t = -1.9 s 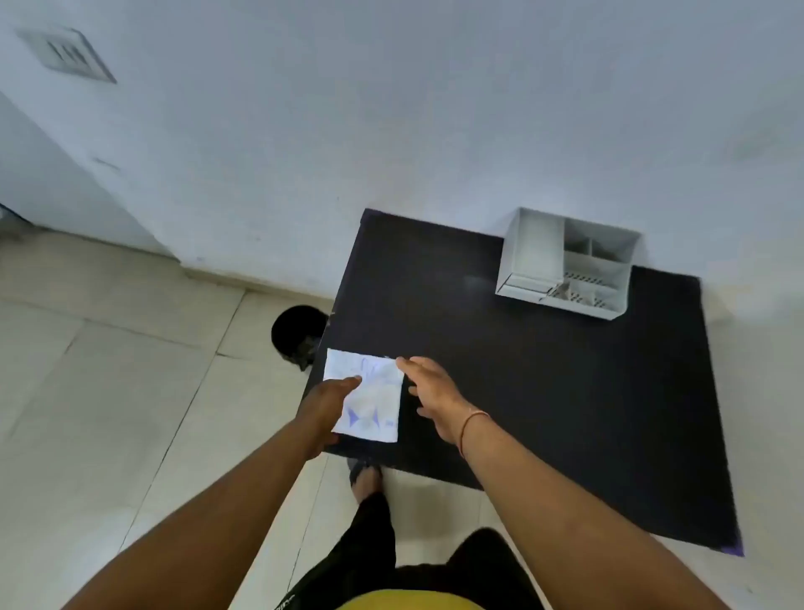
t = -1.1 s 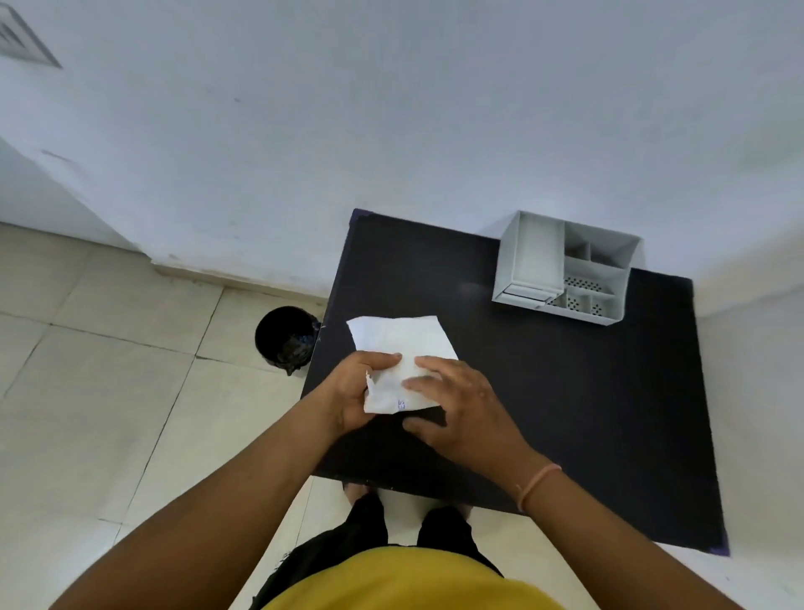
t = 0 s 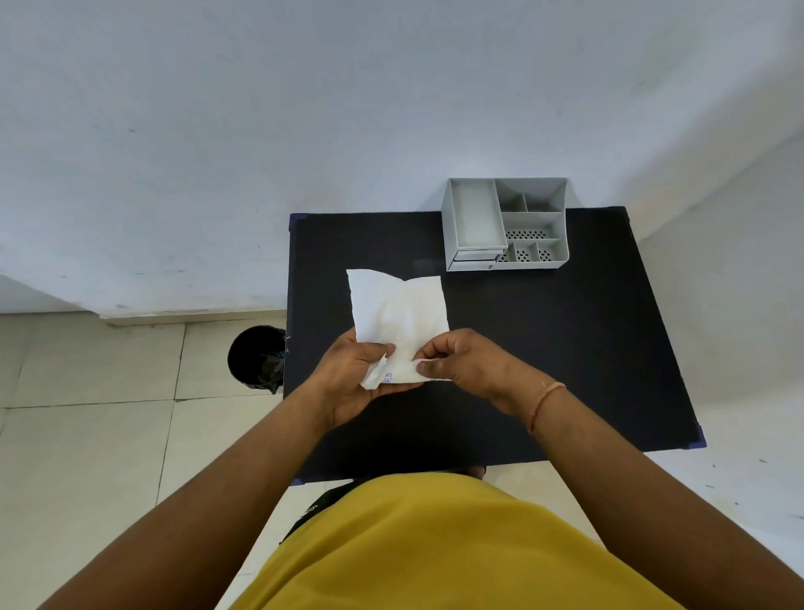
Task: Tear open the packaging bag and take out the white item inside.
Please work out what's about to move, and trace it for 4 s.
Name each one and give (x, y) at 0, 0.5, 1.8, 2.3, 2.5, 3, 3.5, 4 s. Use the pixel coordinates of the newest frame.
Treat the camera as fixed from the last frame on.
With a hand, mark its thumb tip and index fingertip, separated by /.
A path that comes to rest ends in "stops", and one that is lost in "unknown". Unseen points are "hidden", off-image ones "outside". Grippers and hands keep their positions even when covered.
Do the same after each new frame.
white paper packaging bag with blue print: (400, 327) (410, 331) (401, 350) (430, 338) (436, 346) (434, 359) (433, 368) (431, 380)
left hand: (393, 348)/(394, 321) (410, 357)/(411, 323) (357, 330)/(385, 355) (449, 354)/(438, 337) (440, 354)/(441, 349) (424, 367)/(429, 361) (404, 367)/(413, 354) (403, 365)/(387, 336)
right hand: (419, 366)/(413, 364) (436, 368)/(430, 372) (440, 349)/(437, 349) (444, 364)/(446, 325) (436, 375)/(440, 333) (433, 381)/(444, 349) (468, 372)/(467, 346) (462, 375)/(464, 341)

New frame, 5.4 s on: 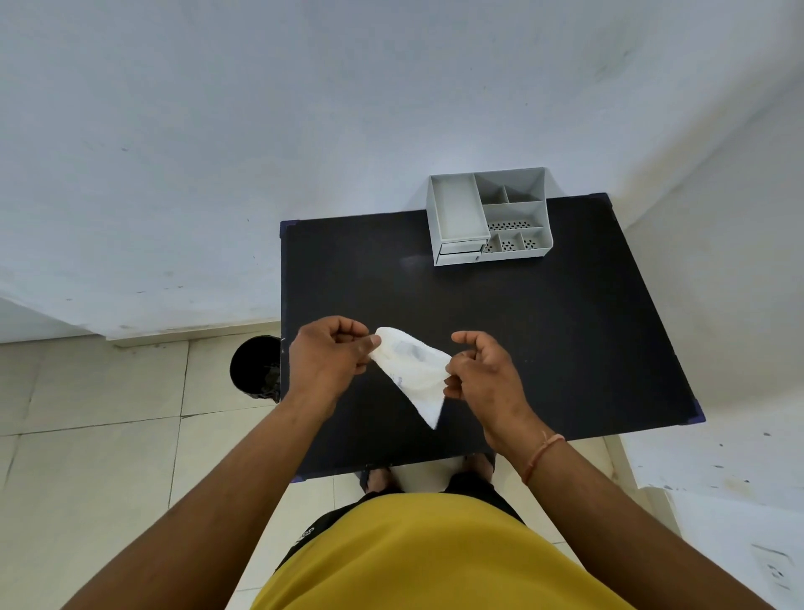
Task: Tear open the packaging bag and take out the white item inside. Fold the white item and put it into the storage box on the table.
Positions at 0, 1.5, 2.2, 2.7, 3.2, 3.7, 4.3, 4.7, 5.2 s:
white paper packaging bag with blue print: (415, 370) (407, 341) (381, 324) (387, 360) (388, 349) (362, 373) (370, 380) stops
white folded latex gloves: hidden hidden hidden (465, 357) (474, 339) (499, 344) (496, 324) (525, 321) (565, 328)
left hand: (375, 337)/(366, 334) (405, 328)/(393, 321) (340, 275)/(339, 283) (362, 356)/(373, 341) (350, 342)/(360, 337) (337, 370)/(333, 371) (455, 333)/(480, 331) (514, 327)/(493, 303) (575, 336)/(532, 283)
right hand: (455, 361)/(456, 337) (411, 336)/(409, 354) (407, 330)/(402, 313) (432, 366)/(417, 363) (452, 340)/(446, 327) (515, 344)/(522, 324) (523, 336)/(519, 316) (592, 297)/(551, 304) (583, 324)/(564, 317)

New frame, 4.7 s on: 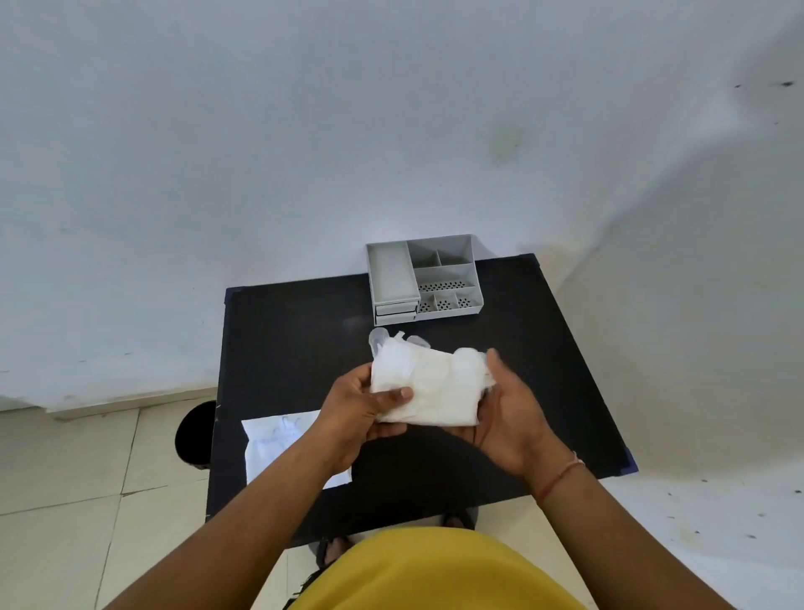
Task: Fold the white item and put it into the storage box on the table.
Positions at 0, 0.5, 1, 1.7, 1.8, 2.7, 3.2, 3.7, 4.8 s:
white folded latex gloves: (428, 384) (463, 389) (493, 394) (469, 360) (468, 357) (414, 356) (404, 375) (427, 358) (453, 347)
left hand: (412, 390)/(399, 367) (466, 397)/(432, 347) (468, 404)/(477, 392) (406, 328)/(412, 325) (400, 323)/(432, 344) (404, 339)/(402, 343) (401, 357)/(410, 347) (429, 305)/(425, 320) (394, 323)/(396, 321)
right hand: (486, 358)/(456, 366) (480, 385)/(468, 377) (523, 352)/(490, 365) (493, 364)/(469, 351) (489, 361)/(466, 345) (438, 321)/(404, 344) (406, 340)/(393, 350) (434, 344)/(428, 342) (463, 335)/(456, 333)

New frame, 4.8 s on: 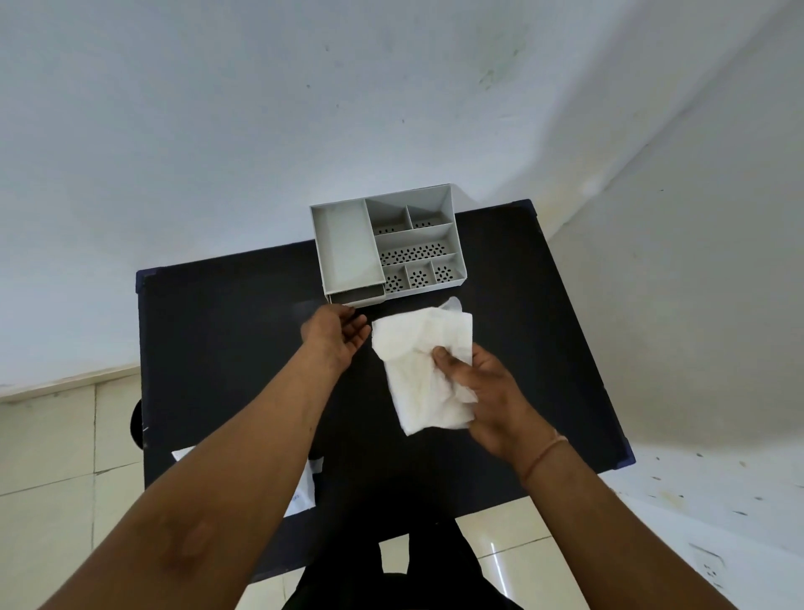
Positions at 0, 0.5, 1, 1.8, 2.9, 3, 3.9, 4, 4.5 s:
white folded latex gloves: (425, 367) (408, 341) (386, 345) (360, 332) (361, 322) stops
small grey organizer drawer: (357, 297) (347, 314) (352, 313) (358, 331) (362, 329) stops
left hand: (352, 315)/(356, 312) (352, 346)/(355, 345) (337, 348)/(333, 349) (339, 368)/(327, 348) (350, 342)/(336, 298) (351, 333)/(344, 291) (353, 369)/(355, 310) (356, 367)/(363, 315) (355, 365)/(355, 334)
right hand: (438, 354)/(429, 345) (419, 328)/(413, 324) (396, 331)/(390, 329) (360, 318)/(368, 310) (369, 326)/(379, 294) (366, 325)/(378, 293) (381, 329)/(381, 299) (381, 355)/(382, 320) (391, 379)/(372, 326)

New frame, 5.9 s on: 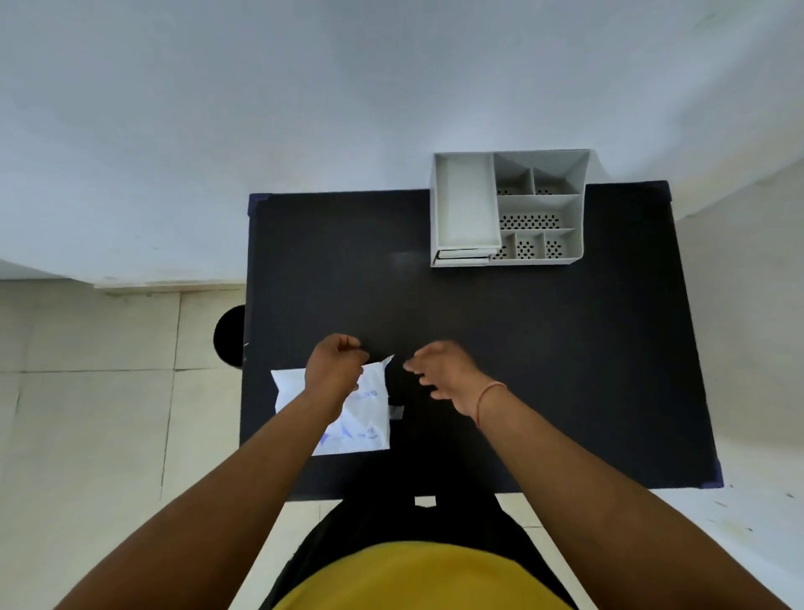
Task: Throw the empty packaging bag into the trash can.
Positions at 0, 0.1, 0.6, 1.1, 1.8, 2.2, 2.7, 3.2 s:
white paper packaging bag with blue print: (349, 413) (339, 412) (310, 452) (309, 579) outside outside outside (48, 296)
left hand: (359, 358)/(359, 351) (341, 379)/(339, 369) (305, 414)/(304, 406) (345, 431)/(335, 406) (57, 555)/(67, 520) outside outside (102, 302)/(111, 310)
right hand: (404, 366)/(410, 368) (379, 383)/(395, 385) (346, 401)/(353, 401) (336, 395)/(309, 415) outside outside outside (157, 320)/(164, 314)

